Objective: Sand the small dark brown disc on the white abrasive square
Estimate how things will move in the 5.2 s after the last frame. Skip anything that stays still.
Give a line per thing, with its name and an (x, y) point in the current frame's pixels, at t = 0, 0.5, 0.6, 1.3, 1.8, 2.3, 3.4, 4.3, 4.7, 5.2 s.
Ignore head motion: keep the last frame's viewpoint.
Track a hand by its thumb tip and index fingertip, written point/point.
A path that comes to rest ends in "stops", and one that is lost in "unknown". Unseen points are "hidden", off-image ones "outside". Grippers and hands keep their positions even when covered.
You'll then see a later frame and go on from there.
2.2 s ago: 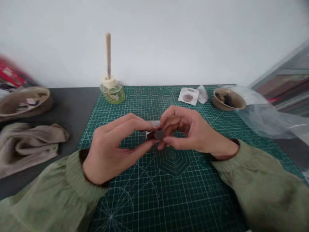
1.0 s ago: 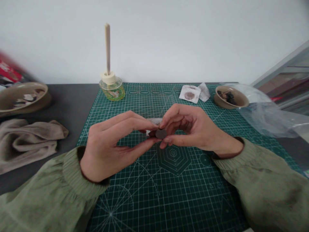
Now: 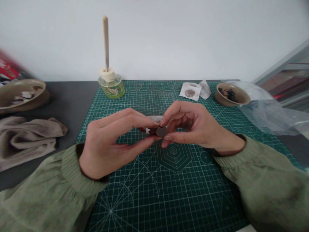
small dark brown disc: (162, 131) (161, 131) (161, 131) (161, 131) (158, 125) (159, 125) (158, 123) (161, 124) (157, 126) (163, 122)
left hand: (157, 131)/(161, 130) (158, 133)/(159, 129) (158, 133)/(159, 130) (156, 131)/(161, 129) (150, 132)/(156, 121) (150, 131)/(155, 120) (151, 132)/(156, 123) stops
right hand: (167, 156)/(163, 126) (168, 155)/(162, 126) (167, 155)/(162, 125) (164, 151)/(162, 126) (160, 128)/(157, 124) (158, 127)/(158, 125) (158, 126)/(157, 123) (159, 128)/(158, 125) stops

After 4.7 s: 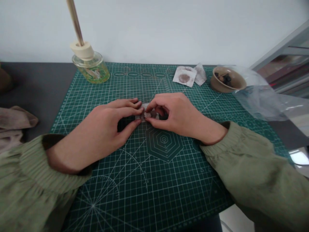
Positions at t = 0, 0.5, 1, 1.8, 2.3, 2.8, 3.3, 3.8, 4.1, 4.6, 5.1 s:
small dark brown disc: (148, 115) (154, 111) (160, 85) (153, 117) (151, 119) (154, 120) (153, 119) (150, 115) stops
left hand: (141, 121)/(146, 113) (142, 121)/(147, 113) (145, 109)/(145, 79) (149, 119)/(149, 115) (146, 122)/(150, 117) (148, 123)/(152, 120) (148, 122)/(153, 121) (145, 119)/(146, 114) (145, 120)/(148, 116) (147, 118)/(151, 113) (147, 117)/(149, 116)
right hand: (150, 117)/(149, 114) (151, 115)/(151, 113) (153, 106)/(159, 84) (151, 137)/(153, 106) (144, 139)/(146, 101) (142, 138)/(139, 105) (142, 137)/(140, 106) (149, 128)/(147, 108) (149, 125)/(149, 115) stops

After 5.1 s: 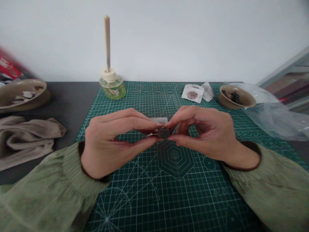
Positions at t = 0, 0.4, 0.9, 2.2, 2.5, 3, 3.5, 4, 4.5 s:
small dark brown disc: (164, 133) (166, 130) (162, 127) (161, 127) (160, 128) (161, 128) (161, 127) (161, 129) (158, 128)
left hand: (161, 133)/(163, 133) (160, 132)/(162, 124) (156, 135)/(158, 125) (154, 133)/(154, 128) stops
right hand: (163, 140)/(164, 132) (163, 139)/(169, 131) (163, 130)/(160, 125) (157, 129)/(159, 129) (162, 130)/(157, 128) stops

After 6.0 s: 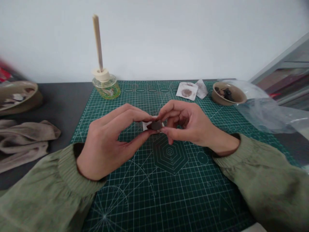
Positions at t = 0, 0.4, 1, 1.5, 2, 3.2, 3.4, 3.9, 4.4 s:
left hand: (152, 126)/(154, 124) (151, 126)/(154, 126) (151, 128)/(157, 126) (149, 128)/(153, 117) (146, 133)/(151, 122) (150, 132)/(152, 123) stops
right hand: (157, 147)/(158, 122) (158, 151)/(161, 122) (162, 152)/(162, 123) (154, 128)/(155, 120) (156, 126)/(156, 121) (155, 128)/(153, 125) (155, 128)/(154, 125) (154, 129)/(153, 126) (155, 127)/(155, 124)

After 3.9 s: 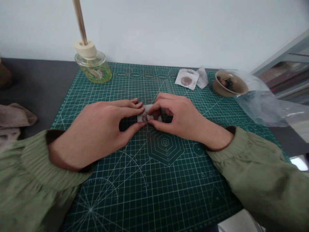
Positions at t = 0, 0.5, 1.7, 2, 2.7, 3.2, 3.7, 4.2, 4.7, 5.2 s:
small dark brown disc: (150, 117) (152, 113) (157, 113) (156, 114) (157, 107) (153, 113) stops
left hand: (144, 121)/(148, 113) (144, 121)/(147, 113) (144, 122)/(146, 114) (143, 121)/(147, 112) (150, 114)/(150, 105) (148, 116)/(147, 112) (150, 117)/(148, 113) (147, 116)/(146, 114) (146, 115)/(151, 115) (148, 115)/(151, 114)
right hand: (150, 118)/(149, 116) (152, 116)/(151, 113) (152, 116)/(153, 113) (151, 115)/(151, 113) (152, 131)/(158, 104) (153, 139)/(154, 106) (152, 137)/(154, 111) (152, 136)/(154, 112) (152, 131)/(154, 112) (151, 136)/(153, 112)

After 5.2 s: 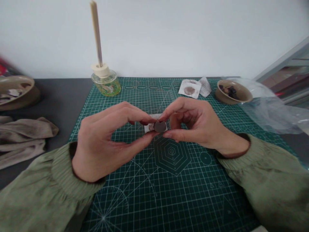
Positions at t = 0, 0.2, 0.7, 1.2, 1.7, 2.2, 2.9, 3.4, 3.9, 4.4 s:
left hand: (155, 127)/(158, 126) (155, 127)/(157, 125) (155, 127)/(156, 125) (155, 128)/(156, 126) (152, 130)/(158, 131) (153, 128)/(158, 128) (158, 132)/(163, 131) stops
right hand: (159, 147)/(159, 124) (159, 146)/(159, 124) (160, 146)/(160, 125) (162, 147)/(159, 125) (159, 146)/(160, 127) (156, 139)/(159, 121) (155, 134)/(158, 122) (161, 127)/(160, 120) (163, 123)/(160, 120) (159, 131)/(162, 123)

